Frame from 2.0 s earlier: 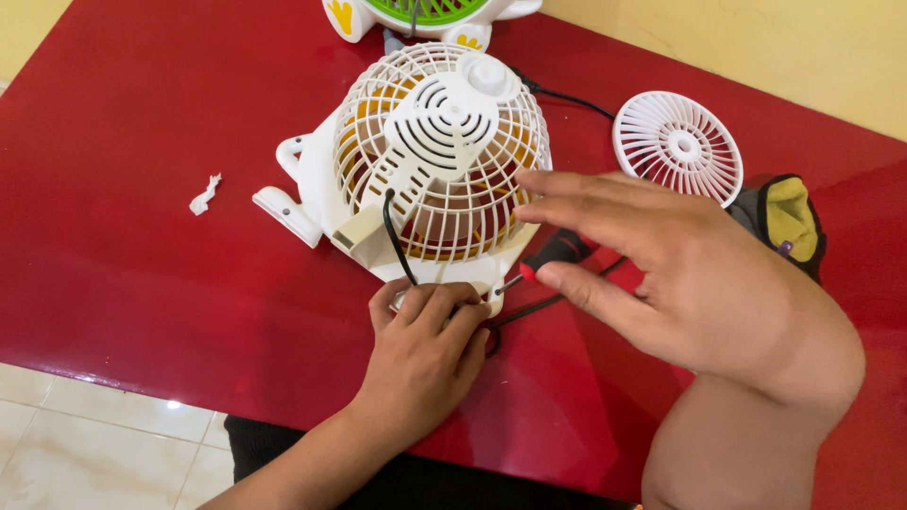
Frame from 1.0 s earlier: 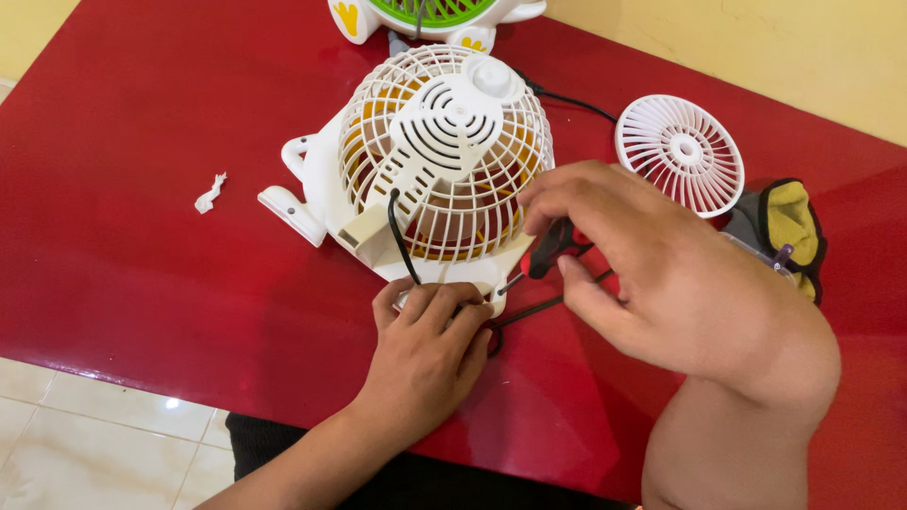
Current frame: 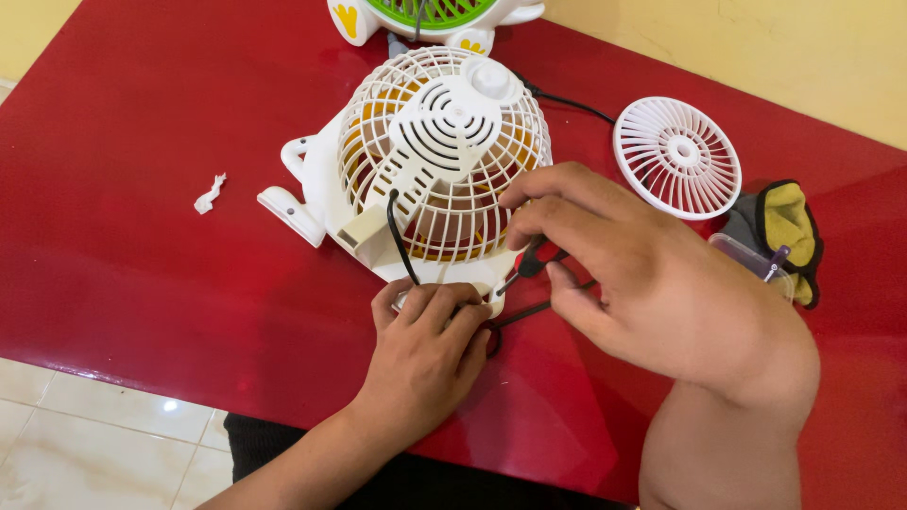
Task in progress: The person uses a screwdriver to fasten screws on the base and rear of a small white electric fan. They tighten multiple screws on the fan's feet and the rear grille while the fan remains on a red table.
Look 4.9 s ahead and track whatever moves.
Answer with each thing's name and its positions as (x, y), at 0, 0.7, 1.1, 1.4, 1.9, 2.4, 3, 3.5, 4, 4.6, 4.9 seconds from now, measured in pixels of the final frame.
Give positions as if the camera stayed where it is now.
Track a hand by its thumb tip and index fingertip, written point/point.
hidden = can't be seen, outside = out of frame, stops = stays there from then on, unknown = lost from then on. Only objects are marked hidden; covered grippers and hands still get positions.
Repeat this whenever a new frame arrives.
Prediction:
red and black screwdriver: (536, 259) (553, 248) (549, 254) (548, 259) (550, 257) (554, 255) (543, 256) (532, 273) (538, 285) (555, 273) (562, 269)
right hand: (548, 277)/(520, 238) (574, 266)/(550, 229) (573, 272)/(552, 234) (574, 275)/(547, 234) (573, 270)/(543, 230) (578, 272)/(552, 232) (552, 282)/(539, 227) (538, 302)/(517, 249) (537, 313)/(523, 268) (558, 303)/(546, 259) (566, 298)/(561, 253)

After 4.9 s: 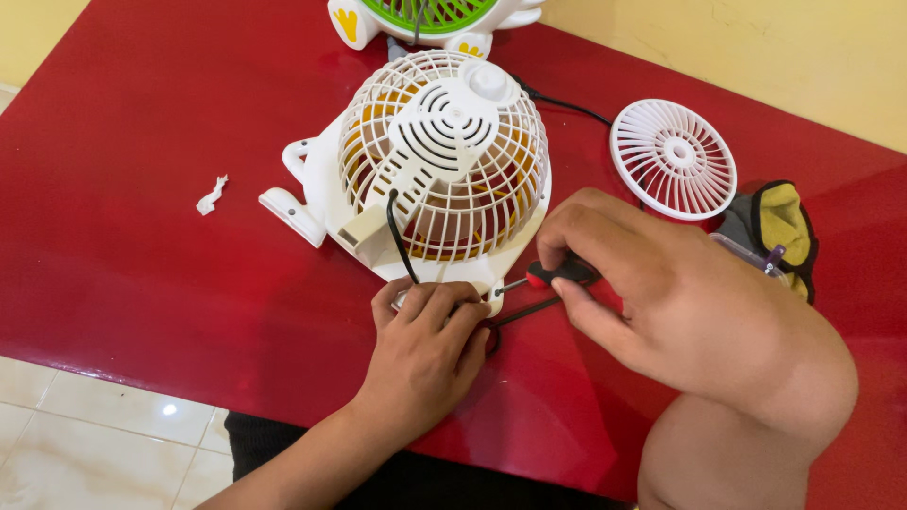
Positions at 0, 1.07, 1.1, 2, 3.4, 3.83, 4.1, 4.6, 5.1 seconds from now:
white electric fan with orange blades: (425, 177) (413, 167) (409, 169) (421, 166) (427, 169) (428, 163) (434, 181) (448, 192) (455, 192)
red and black screwdriver: (558, 271) (801, 290) (792, 292) (838, 285) (514, 331) (587, 220) (584, 117) (523, 38) (584, 259)
black power cord: (519, 315) (519, 315) (519, 315) (519, 315) (482, 317) (543, 213) (538, 121) (437, 81) (399, 93)
left hand: (485, 333)/(485, 309) (475, 298)/(484, 292) (476, 296)/(485, 289) (709, 319)/(706, 306) (446, 335)/(446, 289) (449, 347)/(442, 309) (445, 357)/(435, 328) (438, 372)/(435, 341) (442, 365)/(461, 336)
right hand: (563, 299)/(558, 255) (790, 274)/(850, 237) (788, 275)/(849, 241) (831, 253)/(886, 240) (503, 337)/(504, 303) (581, 217)/(592, 202) (569, 108)/(590, 91) (516, 72)/(485, 32) (568, 270)/(558, 232)

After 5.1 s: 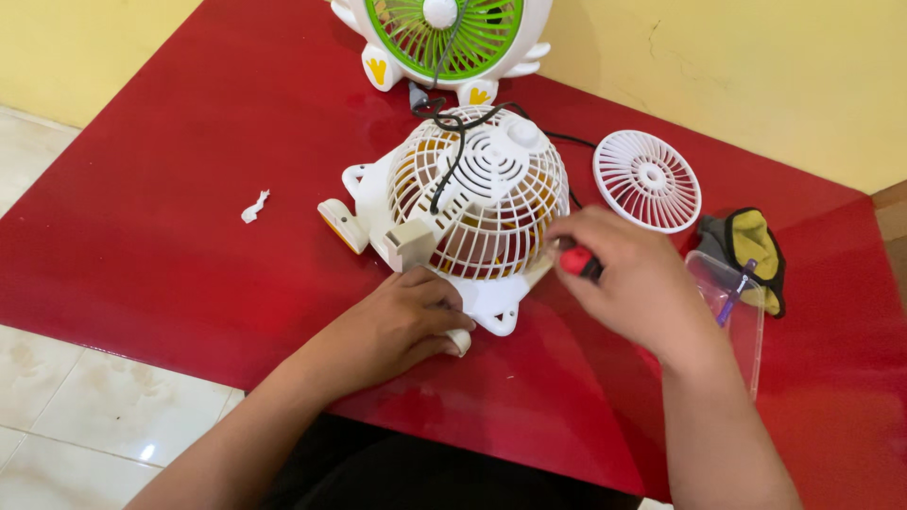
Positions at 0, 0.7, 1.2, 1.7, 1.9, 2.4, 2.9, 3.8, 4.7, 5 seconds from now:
white electric fan with orange blades: (465, 210) (461, 181) stops
red and black screwdriver: (577, 261) (531, 324) (538, 325) (534, 321) (532, 323) (530, 322) (528, 324) (529, 327) stops
left hand: (452, 353)/(470, 328) (505, 315)/(515, 287) (504, 313)/(515, 283) (503, 314)/(515, 281) (477, 301)/(471, 279) (465, 328)/(464, 302) (453, 325)/(483, 304) (439, 323)/(485, 294) (434, 317)/(475, 305) (436, 312)/(474, 305)
right hand: (563, 270)/(556, 237) (500, 328)/(517, 312) (503, 323)/(513, 293) (501, 318)/(510, 300) (498, 320)/(509, 299) (496, 319)/(528, 323) (495, 321)/(522, 321) (497, 325)/(508, 304) (501, 324)/(505, 286) (499, 323)/(504, 286)

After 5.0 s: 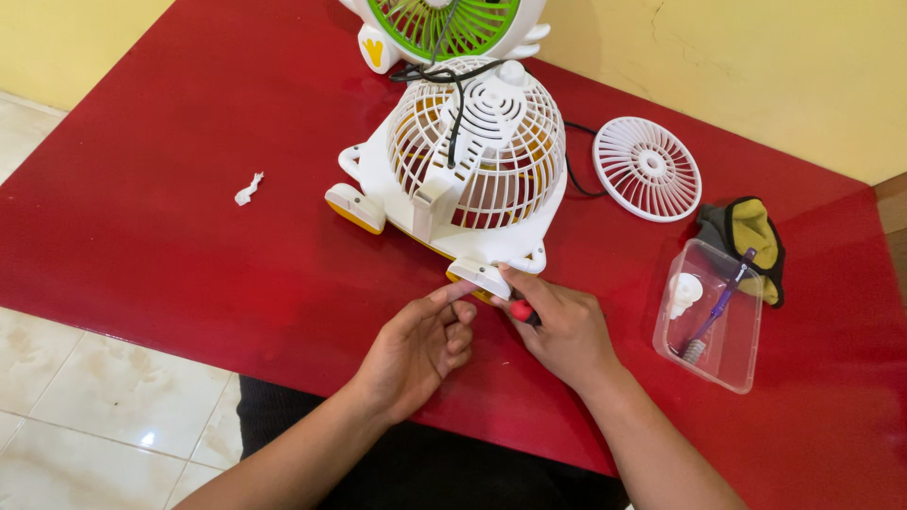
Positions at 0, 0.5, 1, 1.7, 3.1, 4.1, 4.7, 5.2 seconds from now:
red and black screwdriver: (524, 312) (524, 314) (608, 261) (535, 195) (515, 216) (491, 215) (502, 209) (505, 209)
right hand: (498, 304)/(504, 266) (497, 307)/(501, 269) (578, 269)/(575, 236) (519, 193)/(534, 157) (530, 222)/(506, 175) (482, 209)/(482, 163) (506, 198)/(490, 155) (487, 228)/(495, 167)

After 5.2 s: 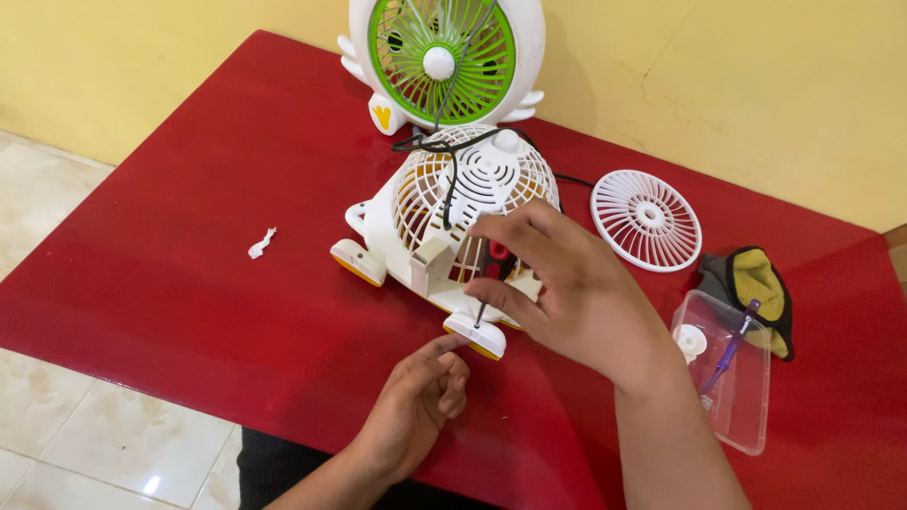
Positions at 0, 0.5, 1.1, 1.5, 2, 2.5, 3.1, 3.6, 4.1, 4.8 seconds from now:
white electric fan with orange blades: (461, 221) (458, 221) (457, 218) (458, 221) (455, 219) (457, 220) (452, 221) (469, 217) (469, 217) (468, 260)
red and black screwdriver: (495, 269) (499, 283) (498, 285) (501, 284) (507, 279) (537, 272) (783, 312) (757, 318) (740, 286) (650, 296)
left hand: (447, 355)/(470, 340) (446, 354)/(468, 340) (445, 354)/(468, 340) (446, 354)/(468, 342) (446, 354)/(466, 342) (446, 357)/(469, 342) (464, 362)/(474, 348) (473, 355)/(469, 369) (475, 260)/(460, 211) (405, 222)/(423, 191)
right hand: (478, 288)/(484, 231) (486, 278)/(495, 244) (491, 302)/(491, 255) (502, 307)/(497, 257) (523, 297)/(507, 254) (555, 286)/(546, 242) (815, 310)/(841, 281) (763, 328)/(789, 296) (736, 287)/(787, 261) (668, 307)/(695, 277)

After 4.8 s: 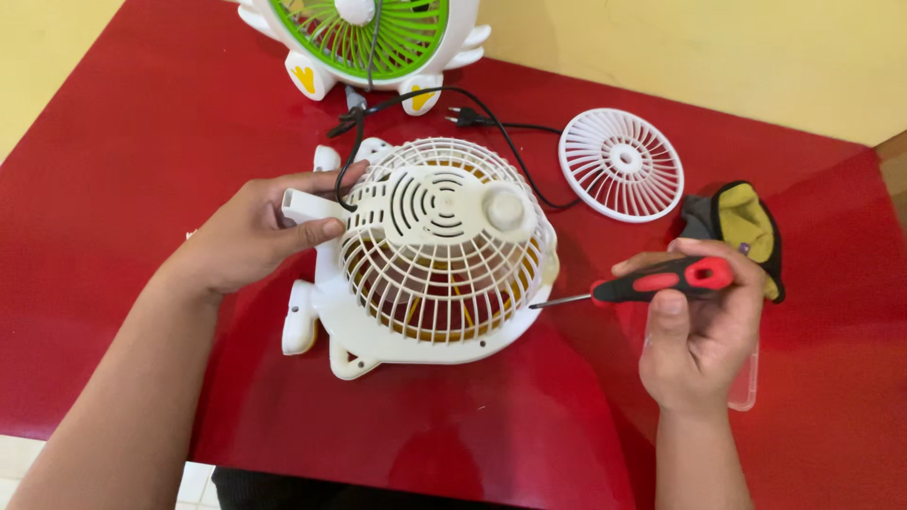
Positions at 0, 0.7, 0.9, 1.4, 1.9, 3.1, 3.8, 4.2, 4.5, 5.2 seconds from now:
white electric fan with orange blades: (428, 252) (439, 212) (436, 210) (432, 214) (457, 220) stops
red and black screwdriver: (645, 285) (599, 324) (549, 331) (516, 327) (476, 339) (508, 293) (501, 287) (494, 306) (502, 317) (499, 315)
left hand: (342, 222)/(360, 176) (369, 175)/(352, 162) (366, 177)/(351, 159) (346, 173)/(317, 135) (482, 397)/(523, 213) (479, 301)/(508, 248) (515, 323)/(501, 251) (516, 336)/(508, 252) (492, 332)/(520, 264) (511, 344)/(520, 278)
right hand: (668, 302)/(698, 255) (585, 314)/(584, 308) (570, 329)/(542, 304) (517, 363)/(528, 295) (552, 389)/(503, 378) (518, 333)/(509, 260) (533, 315)/(533, 244) (519, 332)/(483, 310) (558, 329)/(508, 315) (520, 335)/(507, 298)

